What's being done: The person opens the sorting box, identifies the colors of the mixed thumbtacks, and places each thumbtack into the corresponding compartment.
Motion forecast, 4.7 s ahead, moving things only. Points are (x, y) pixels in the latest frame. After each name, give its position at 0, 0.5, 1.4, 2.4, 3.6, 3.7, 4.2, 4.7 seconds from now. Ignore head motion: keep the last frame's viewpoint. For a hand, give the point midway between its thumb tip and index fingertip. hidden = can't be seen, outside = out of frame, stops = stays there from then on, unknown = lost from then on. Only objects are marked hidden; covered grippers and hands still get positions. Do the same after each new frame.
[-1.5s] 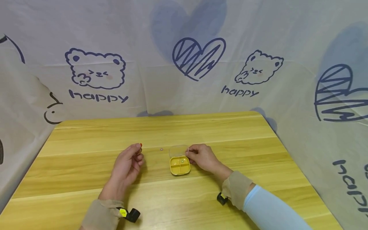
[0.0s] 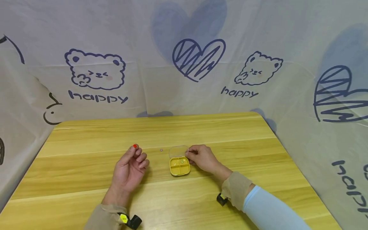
red thumbtack: (136, 146) (168, 164) hidden (174, 173) stops
left hand: (136, 147) (167, 160) (173, 166) (158, 148) (161, 147) (161, 148) (157, 148) (153, 149)

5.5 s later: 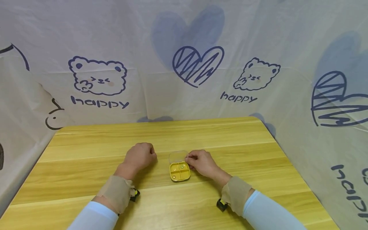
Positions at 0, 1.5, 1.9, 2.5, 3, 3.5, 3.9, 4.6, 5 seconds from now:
purple thumbtack: hidden (158, 147) (160, 148) hidden hidden (183, 175) stops
left hand: (153, 153) (158, 148) (161, 149) (184, 171) (183, 170) (181, 170) (165, 170) (172, 167) (172, 168)

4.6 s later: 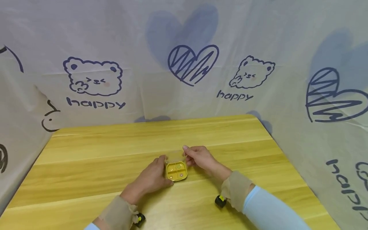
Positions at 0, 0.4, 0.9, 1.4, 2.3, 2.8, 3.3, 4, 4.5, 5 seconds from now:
right hand: (182, 150) (181, 153) (179, 159) (178, 162) stops

